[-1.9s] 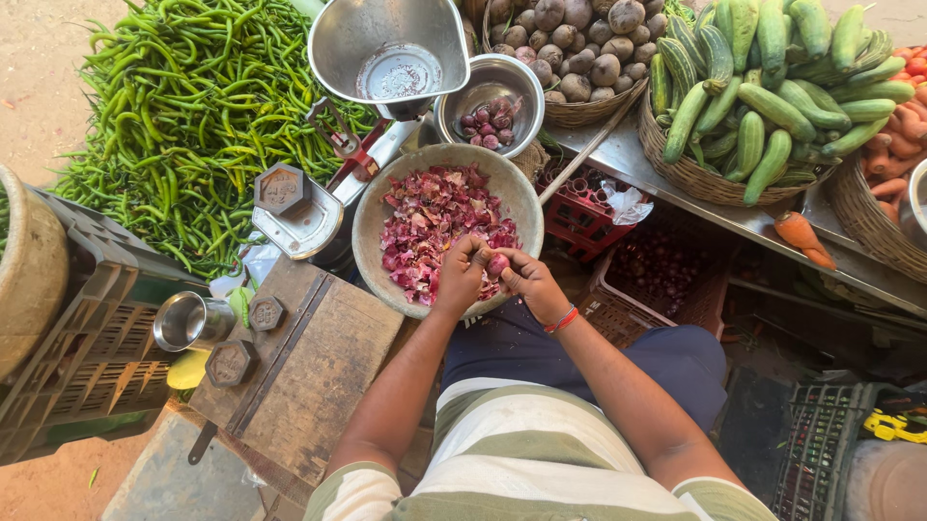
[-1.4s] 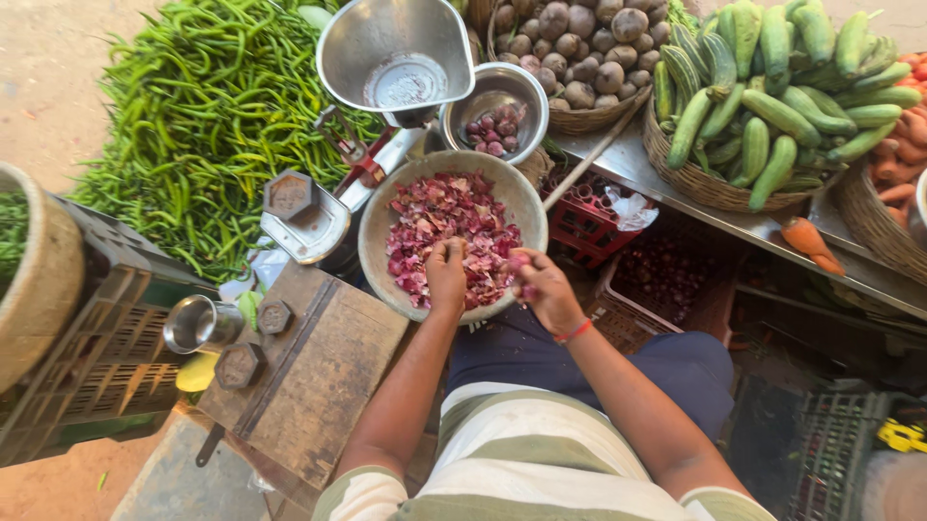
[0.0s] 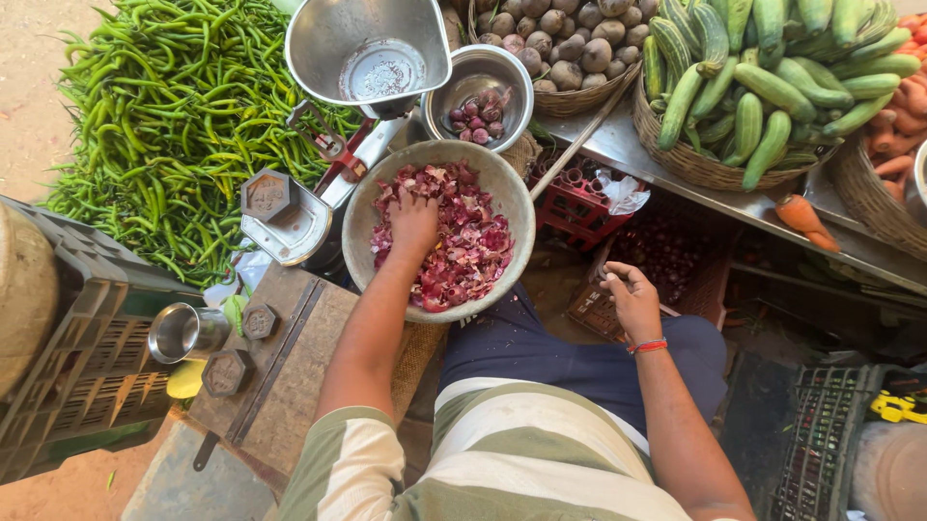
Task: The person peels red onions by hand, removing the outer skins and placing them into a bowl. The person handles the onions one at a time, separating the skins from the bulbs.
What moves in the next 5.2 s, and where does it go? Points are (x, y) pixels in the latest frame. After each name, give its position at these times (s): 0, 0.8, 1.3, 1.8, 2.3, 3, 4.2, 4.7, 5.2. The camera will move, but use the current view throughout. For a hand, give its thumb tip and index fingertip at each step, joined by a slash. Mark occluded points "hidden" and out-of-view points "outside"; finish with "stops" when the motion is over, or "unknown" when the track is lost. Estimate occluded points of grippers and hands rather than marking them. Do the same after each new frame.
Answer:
small red onion: hidden hidden (438, 211) (440, 173) (479, 250) (533, 293) stops
left hand: (433, 218)/(429, 207) (422, 216)/(415, 205) (445, 212)/(445, 220) (445, 170)/(446, 147) (483, 261)/(479, 241) (421, 225)/(419, 213) (431, 214)/(430, 208) (440, 229)/(435, 203) (452, 230)/(441, 227)
right hand: (608, 276)/(606, 266) (599, 281)/(595, 270) (588, 283)/(583, 272) (582, 283)/(577, 272) (528, 287)/(524, 265) (529, 302)/(528, 286) stops

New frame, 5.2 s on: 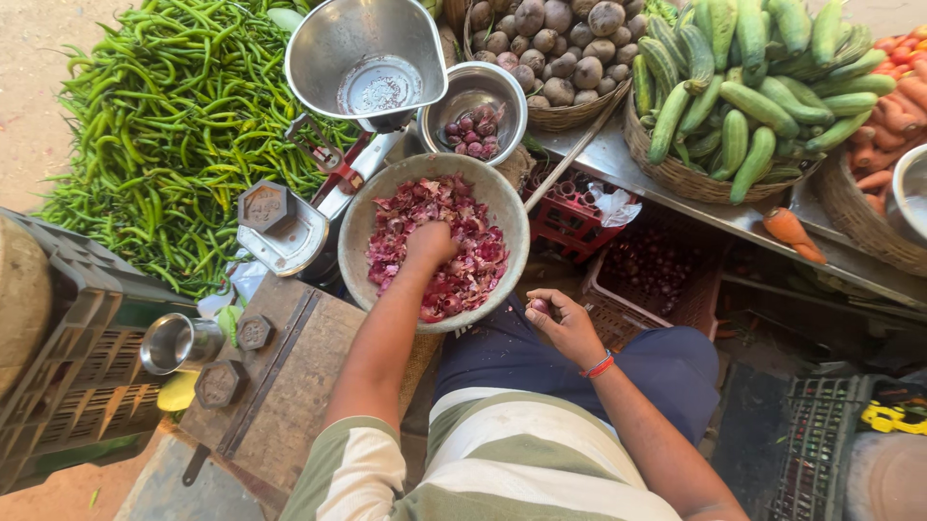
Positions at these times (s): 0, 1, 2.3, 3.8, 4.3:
small red onion: (537, 305) (543, 291) (564, 299) (562, 317) (560, 317)
small red onion: hidden (475, 262) (513, 287) (530, 300) (535, 301)
left hand: (453, 243)/(443, 240) (466, 262)/(470, 247) (510, 283)/(524, 268) (523, 301)/(528, 285) (523, 298)/(530, 288)
right hand: (530, 314)/(529, 298) (544, 301)/(546, 283) (574, 294)/(571, 293) (526, 319)/(537, 285) (532, 318)/(535, 289)

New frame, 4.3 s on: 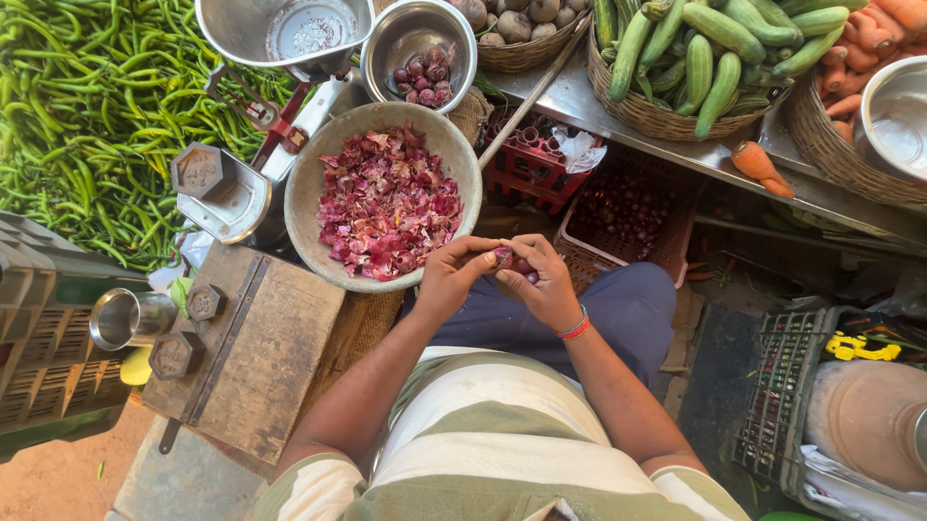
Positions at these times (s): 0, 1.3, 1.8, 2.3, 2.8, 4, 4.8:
small red onion: (529, 274) (491, 183) hidden hidden hidden hidden hidden
small red onion: (503, 258) (492, 163) hidden hidden hidden hidden hidden
left hand: (490, 256)/(497, 244) (426, 256)/(430, 247) (430, 239)/(432, 228) (446, 238)/(448, 216) (428, 239)/(430, 218) (378, 222)/(391, 212) (431, 261)/(437, 240)
right hand: (499, 276)/(502, 245) (497, 145)/(490, 131) (665, 243)/(667, 232) (583, 251)/(580, 242) (526, 262)/(523, 252) (512, 271)/(507, 260) (475, 276)/(468, 267)

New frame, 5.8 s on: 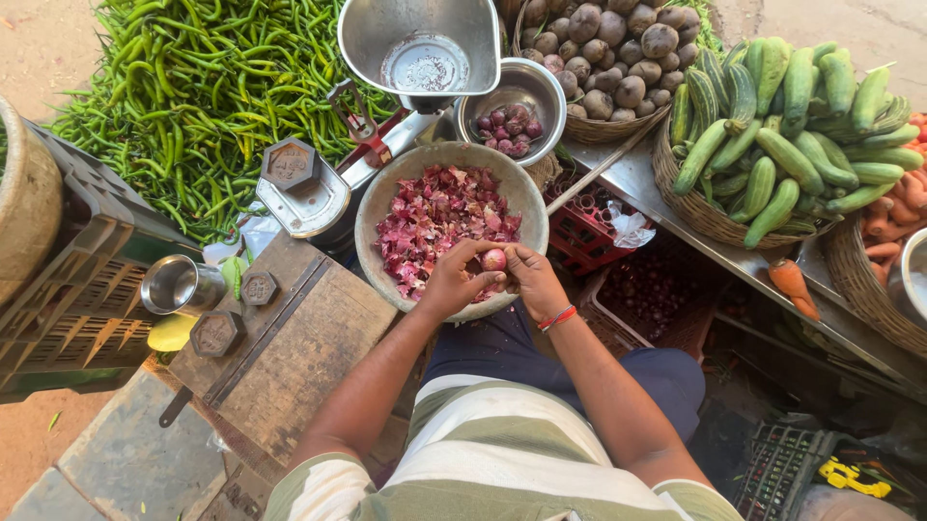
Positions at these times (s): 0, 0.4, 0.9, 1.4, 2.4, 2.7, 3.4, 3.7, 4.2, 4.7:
small red onion: (494, 260) (494, 259) (494, 269) (495, 270) (495, 276) (500, 278) (515, 295) (553, 286) hidden hidden
left hand: (501, 277)/(495, 245) (500, 273)/(491, 243) (497, 265)/(490, 260) (489, 260)/(483, 262) (489, 259)/(484, 261) (496, 279)/(491, 269) (517, 283)/(509, 280) (487, 273)/(483, 273) (479, 242)/(482, 225) (434, 257)/(455, 245)
right hand: (511, 249)/(494, 249) (502, 269)/(496, 243) (507, 267)/(491, 256) (502, 271)/(494, 255) (511, 269)/(493, 264) (512, 271)/(500, 264) (527, 279)/(505, 288) (568, 274)/(562, 275) (640, 303)/(632, 297) (616, 308)/(613, 299)

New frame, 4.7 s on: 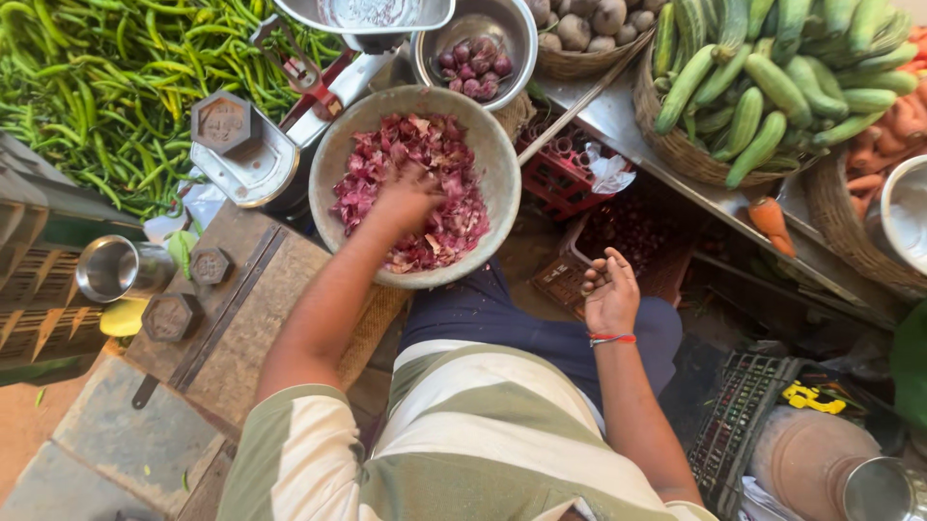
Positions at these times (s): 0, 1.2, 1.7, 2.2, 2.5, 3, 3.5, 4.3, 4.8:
small red onion: hidden hidden hidden hidden hidden hidden (446, 198) (503, 258) (542, 262)
left hand: (420, 215)/(442, 199) (442, 221)/(448, 203) (472, 197)/(472, 191) (446, 179)/(449, 175) (463, 190)/(461, 187) (460, 197)/(459, 186) (469, 205)/(450, 192) (503, 235)/(507, 222) (531, 258)/(542, 240)
right hand: (614, 261)/(611, 251) (583, 268)/(579, 260) (585, 268)/(581, 260) (590, 268)/(586, 260) (588, 259)/(584, 248) (587, 267)/(582, 258) (540, 259)/(532, 245) (575, 248)/(548, 251) (534, 265)/(536, 248)

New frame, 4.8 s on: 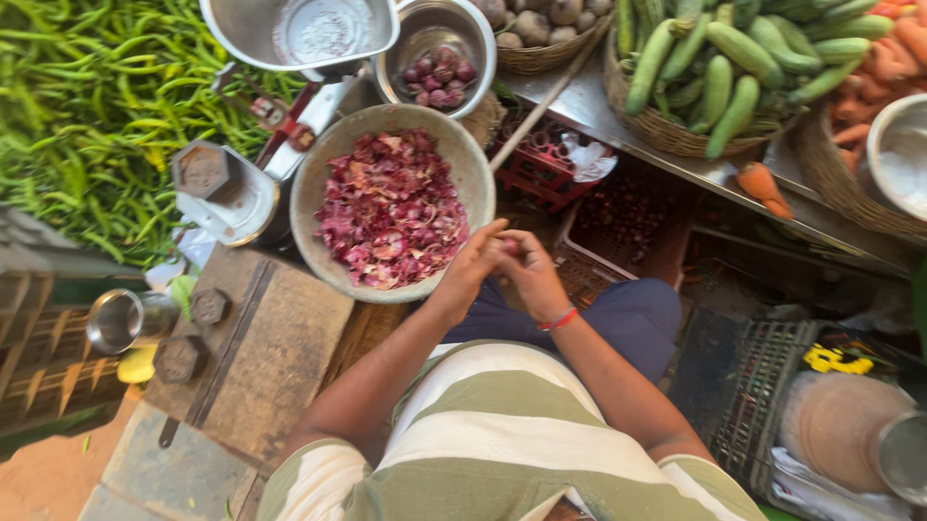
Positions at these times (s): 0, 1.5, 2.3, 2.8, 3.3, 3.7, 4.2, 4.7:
small red onion: hidden hidden hidden hidden hidden (414, 182) (464, 310) (488, 297)
left hand: (493, 245)/(503, 226) (484, 247)/(501, 215) (433, 221)/(431, 212) (422, 208)/(419, 201) (411, 185)/(406, 182) (422, 190)/(417, 171) (454, 214)/(465, 220) (471, 286)/(473, 276)
right hand: (498, 252)/(499, 235) (494, 257)/(493, 236) (502, 257)/(498, 248) (505, 254)/(504, 246) (503, 251)/(501, 244) (505, 249)/(503, 236) (468, 236)/(468, 210) (489, 274)/(483, 278)

